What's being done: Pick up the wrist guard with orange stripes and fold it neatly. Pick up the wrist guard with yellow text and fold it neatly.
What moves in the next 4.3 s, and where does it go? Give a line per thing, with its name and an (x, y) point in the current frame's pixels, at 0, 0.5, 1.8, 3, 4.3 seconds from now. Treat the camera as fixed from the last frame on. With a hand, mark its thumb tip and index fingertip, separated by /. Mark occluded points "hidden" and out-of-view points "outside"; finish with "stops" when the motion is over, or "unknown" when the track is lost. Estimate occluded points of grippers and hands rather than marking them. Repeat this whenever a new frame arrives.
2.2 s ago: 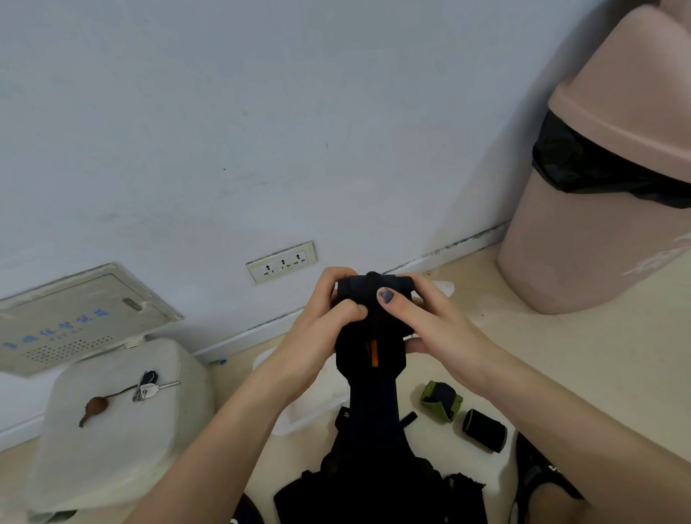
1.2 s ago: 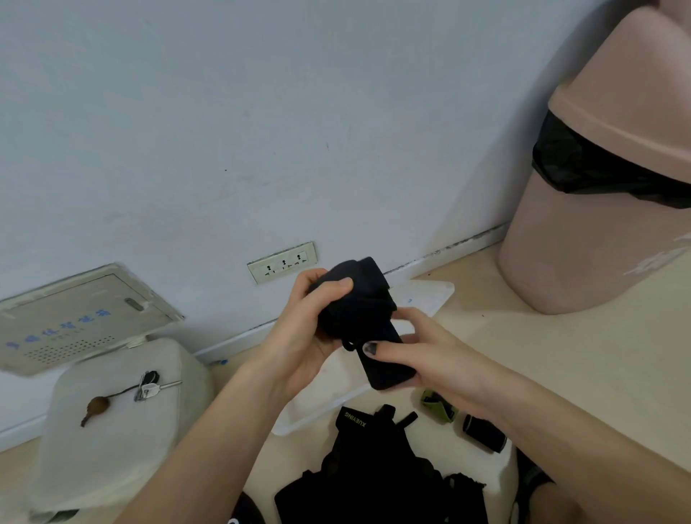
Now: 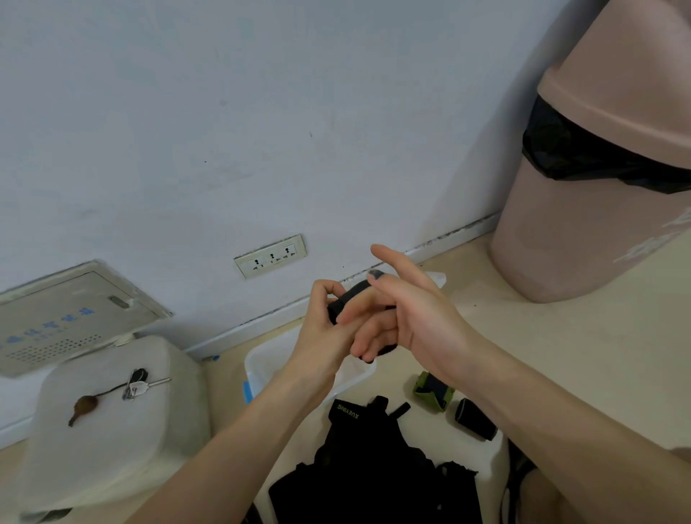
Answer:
black wrist guard with orange stripes: (358, 310) (355, 339) (480, 387) stops
black wrist guard with yellow text: hidden hidden hidden (381, 436) (393, 496)
black brace with straps: hidden hidden hidden (380, 477) (436, 451)
left hand: (374, 309)/(350, 299) (357, 313)/(383, 316) (407, 447)/(400, 417) outside/(329, 491) outside/(372, 517)
right hand: (367, 276)/(368, 242) (361, 387)/(350, 326) (475, 405)/(484, 369) (383, 495)/(397, 451) (442, 458)/(438, 460)

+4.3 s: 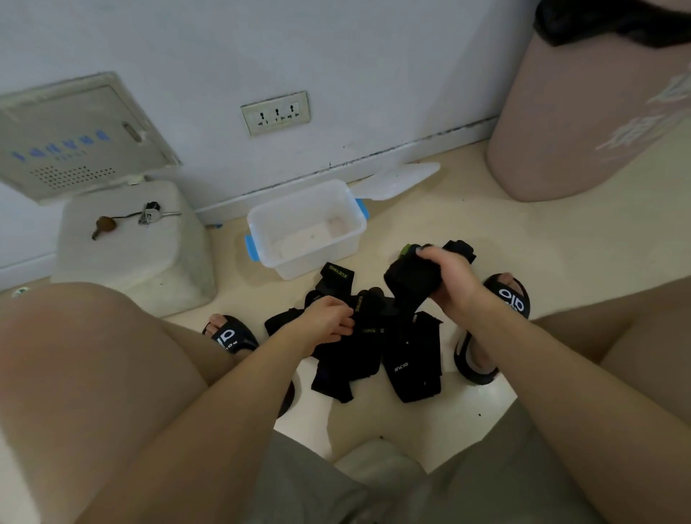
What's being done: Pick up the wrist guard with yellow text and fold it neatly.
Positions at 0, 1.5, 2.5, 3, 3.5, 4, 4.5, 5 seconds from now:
black wrist guard with yellow text: (334, 283) (327, 306) (272, 313) (278, 306) (285, 268) (309, 256) (317, 239) (336, 169)
black wrist guard with yellow text: (370, 311) (364, 318) (327, 321) (321, 320) (351, 277) (372, 256) (389, 227) (399, 215)
black brace with straps: (410, 283) (438, 328) stops
left hand: (350, 311)/(352, 309) (319, 305)/(319, 306) (261, 277)/(260, 288) (269, 280)/(269, 285) (276, 258)/(269, 264) (303, 220)/(309, 208) (321, 183)/(319, 194) (315, 108)/(315, 128)
right hand: (414, 252)/(410, 257) (370, 319)/(368, 314) (341, 326)/(344, 301) (315, 300)/(325, 304) (353, 252)/(356, 256) (381, 227)/(364, 221) (368, 190)/(361, 192) (367, 166)/(376, 180)

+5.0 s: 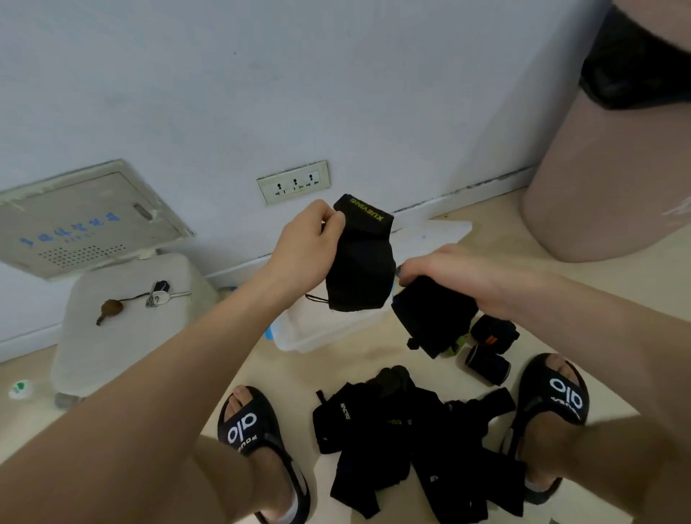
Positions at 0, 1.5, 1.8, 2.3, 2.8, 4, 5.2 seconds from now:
black wrist guard with yellow text: (360, 259) (320, 221) (334, 242) (354, 225) (340, 251) (359, 264) (349, 231)
black wrist guard with yellow text: (434, 313) (398, 255) (388, 261) (419, 246) (394, 235) (424, 256) (391, 274)
left hand: (337, 210)/(337, 231) (310, 141)/(299, 172) (341, 184)/(332, 176) (341, 209)/(362, 196) (335, 164)/(363, 193) (345, 212)/(352, 191) (354, 189)/(361, 174)
right hand: (399, 276)/(409, 291) (394, 243)/(368, 218) (353, 243)/(360, 244) (388, 202)/(390, 201) (394, 225)/(380, 184) (429, 189)/(409, 179) (382, 221)/(369, 231)

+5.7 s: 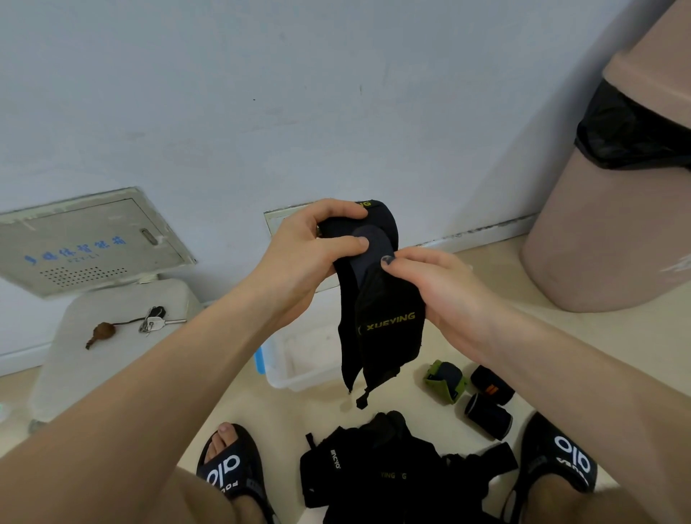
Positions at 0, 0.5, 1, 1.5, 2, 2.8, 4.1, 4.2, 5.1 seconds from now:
black wrist guard with yellow text: (351, 276) (355, 275) (367, 273) (368, 272) (374, 278) (391, 291) (382, 289) (377, 295) (395, 288)
black wrist guard with yellow text: (390, 316) (385, 307) (378, 302) (372, 296) (380, 302) (391, 298) (382, 298) (379, 301) (396, 297)
left hand: (363, 245)/(366, 217) (353, 238)/(359, 208) (364, 231)/(367, 197) (342, 222)/(351, 203) (331, 226)/(342, 201) (381, 255)/(385, 215) (363, 244)/(382, 245) (369, 242)/(381, 250) (370, 269)/(368, 218)
right hand: (383, 262)/(368, 272) (370, 258)/(375, 243) (377, 253)/(377, 267) (374, 257)/(375, 272) (373, 264)/(366, 270) (402, 242)/(385, 238) (393, 234)/(375, 247) (393, 236)/(379, 250) (405, 264)/(414, 226)

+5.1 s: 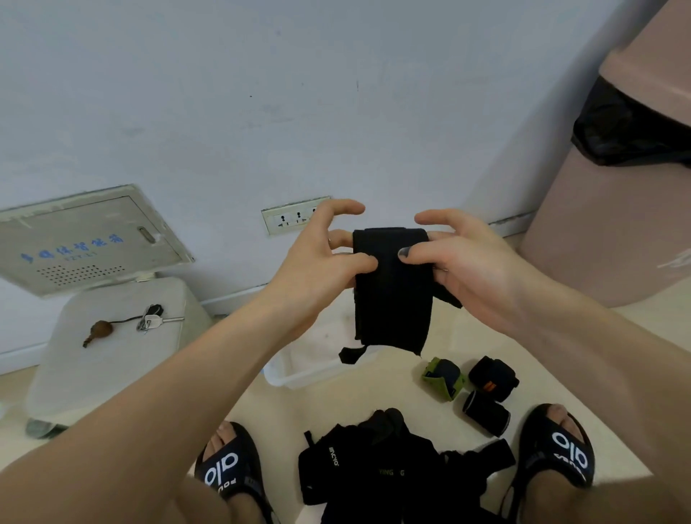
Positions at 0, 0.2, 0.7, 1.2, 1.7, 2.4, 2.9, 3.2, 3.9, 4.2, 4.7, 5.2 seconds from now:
black wrist guard with yellow text: (392, 283) (384, 290) (397, 276) (393, 270) (390, 303) (392, 314) (362, 316) (380, 318) (378, 316) (381, 316) (400, 322) (372, 316)
black wrist guard with yellow text: (393, 292) (398, 284) (417, 260) (408, 241) (404, 239) (401, 262) (387, 261) (397, 277) (391, 269) (389, 269) (399, 269) (387, 270)
left hand: (367, 264)/(364, 214) (368, 247)/(371, 223) (390, 248)/(388, 208) (384, 217)/(365, 233) (379, 180)/(357, 233) (382, 227)/(390, 215) (367, 227)/(376, 200) (377, 243)/(401, 223) (395, 215)/(390, 214) (385, 219)/(384, 211) (395, 227)/(397, 212) (383, 235)/(394, 232)
right hand: (402, 259)/(410, 221) (403, 264)/(408, 216) (418, 229)/(423, 189) (424, 225)/(423, 180) (422, 198)/(426, 203) (413, 219)/(407, 218) (437, 212)/(438, 220) (414, 229)/(416, 230) (415, 248)/(393, 223) (409, 251)/(392, 225) (415, 226)/(409, 222) (409, 222)/(392, 228)

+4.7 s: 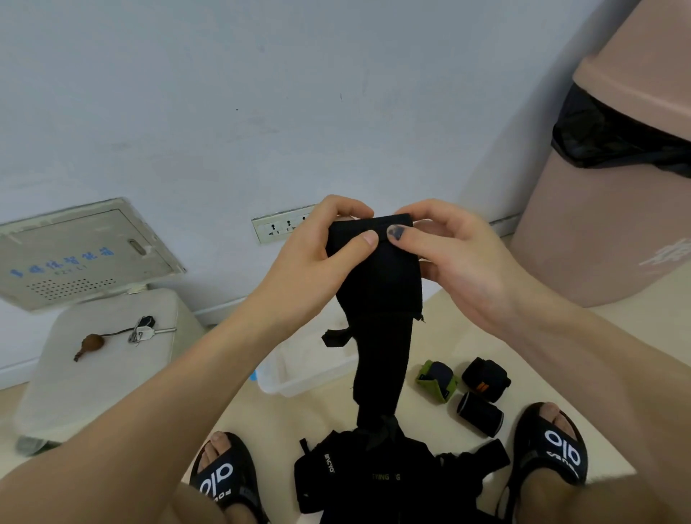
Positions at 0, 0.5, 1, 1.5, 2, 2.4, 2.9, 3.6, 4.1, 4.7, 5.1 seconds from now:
black wrist guard with yellow text: (382, 324) (355, 319) (407, 325) (345, 313) (379, 318) (372, 319) (351, 326) (353, 313) (371, 305) (384, 306) (387, 303)
black wrist guard with yellow text: (380, 272) (369, 274) (384, 271) (370, 270) (379, 264) (375, 265) (364, 261) (369, 255) (373, 243) (377, 243) (389, 225)
left hand: (374, 232)/(376, 218) (364, 240)/(374, 237) (366, 231)/(376, 223) (367, 245)/(369, 234) (366, 241)/(364, 222) (366, 236)/(366, 229) (351, 240)/(365, 223) (362, 245)/(367, 221) (365, 242)/(369, 222) (364, 224)/(372, 220) (334, 246)/(347, 247)
right hand: (394, 231)/(389, 227) (389, 227)/(373, 233) (393, 242)/(386, 226) (385, 240)/(376, 235) (389, 225)/(378, 228) (389, 240)/(381, 228) (382, 233)/(367, 234) (382, 239)/(375, 230) (386, 241)/(376, 224) (387, 236)/(378, 218) (403, 212)/(392, 210)

